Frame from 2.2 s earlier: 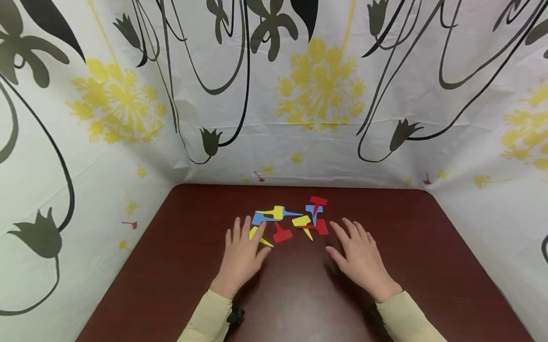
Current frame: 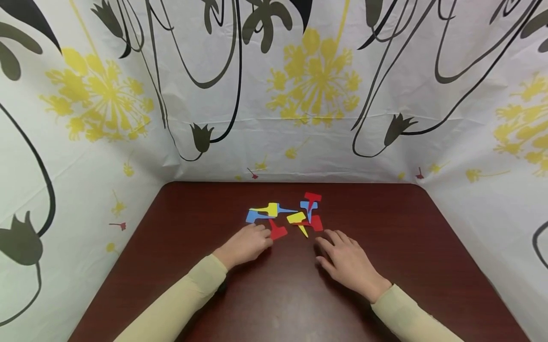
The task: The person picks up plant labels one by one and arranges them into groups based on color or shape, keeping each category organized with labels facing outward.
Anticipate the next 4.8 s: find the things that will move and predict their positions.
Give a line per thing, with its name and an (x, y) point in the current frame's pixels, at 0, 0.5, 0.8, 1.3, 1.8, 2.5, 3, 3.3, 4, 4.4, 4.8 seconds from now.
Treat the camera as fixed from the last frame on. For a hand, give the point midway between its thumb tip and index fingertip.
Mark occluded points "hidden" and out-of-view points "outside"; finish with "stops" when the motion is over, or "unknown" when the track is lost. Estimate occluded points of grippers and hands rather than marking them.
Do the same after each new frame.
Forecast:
yellow plant label: hidden hidden (248, 227) (230, 229) (212, 230) (203, 234) stops
left hand: (274, 249) (265, 246) (255, 239) (233, 238) (211, 238) (202, 248) (202, 254) (200, 253) (200, 243) stops
right hand: (322, 250) (321, 248) (322, 247) (320, 245) (318, 245) (314, 243) (312, 244) (310, 244) (305, 237) (298, 226) (290, 215)

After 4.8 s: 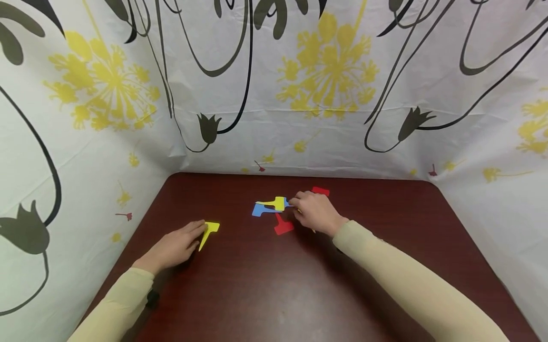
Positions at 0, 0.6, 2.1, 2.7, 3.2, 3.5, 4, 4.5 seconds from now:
yellow plant label: (277, 203) (271, 202) (265, 203) (260, 200) (253, 205) (249, 208) (239, 217) (225, 227)
right hand: (297, 210) (278, 203) (277, 204) (272, 204) (264, 205) (260, 205) (249, 216) (236, 224)

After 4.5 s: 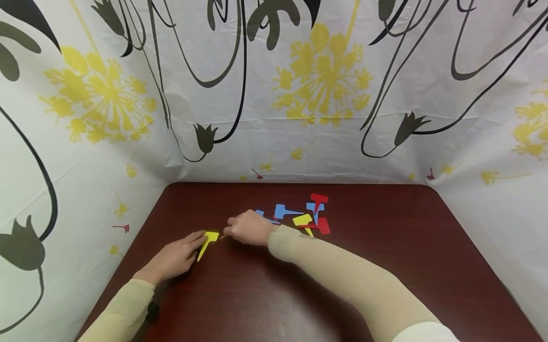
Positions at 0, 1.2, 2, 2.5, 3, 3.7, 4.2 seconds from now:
left hand: (207, 246) (206, 247) (207, 248) (207, 247) (221, 247) (225, 249) (225, 250)
right hand: (234, 233) (232, 243) (231, 243) (236, 235) (261, 225) (298, 222) (311, 228)

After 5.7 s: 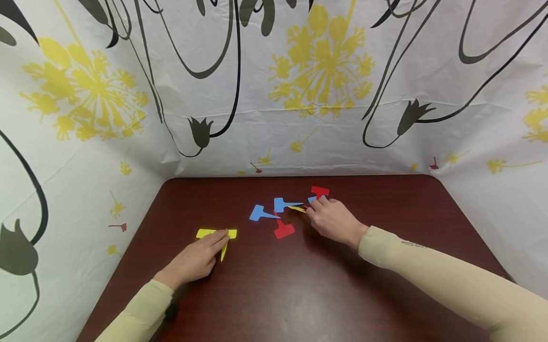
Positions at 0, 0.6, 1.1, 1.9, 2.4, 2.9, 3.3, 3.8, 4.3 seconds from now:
yellow plant label: (298, 209) (290, 212) (270, 216) (255, 228) (249, 233) (247, 234) stops
right hand: (318, 215) (306, 214) (285, 219) (266, 237) (257, 246) (250, 256) (252, 255) (251, 249) (252, 250)

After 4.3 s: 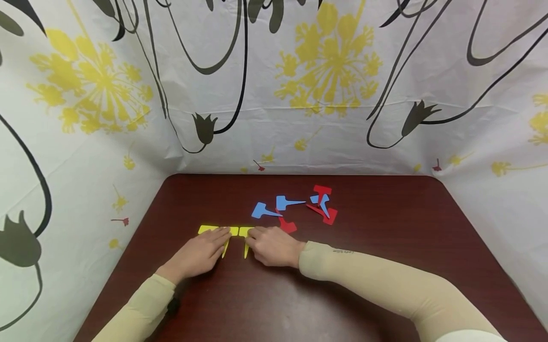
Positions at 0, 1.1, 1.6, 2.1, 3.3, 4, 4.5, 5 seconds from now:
red plant label: (287, 226) (287, 226) (287, 226) (285, 229) hidden (283, 225) (268, 219) (264, 230)
left hand: (233, 243) (242, 243) (247, 243) (248, 244) unknown
right hand: (254, 248) (273, 217) (281, 209) (280, 211) (279, 209) (277, 208) (269, 219) (270, 245)

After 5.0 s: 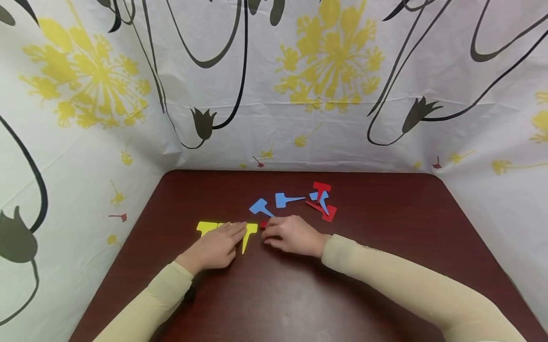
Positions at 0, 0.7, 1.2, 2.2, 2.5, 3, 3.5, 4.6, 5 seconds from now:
left hand: (247, 240) (247, 240) (247, 240) (257, 238) (264, 240) (270, 244) unknown
right hand: (269, 241) (270, 246) (273, 241) (282, 223) (296, 210) (314, 204) (314, 204) (313, 200) (301, 205)

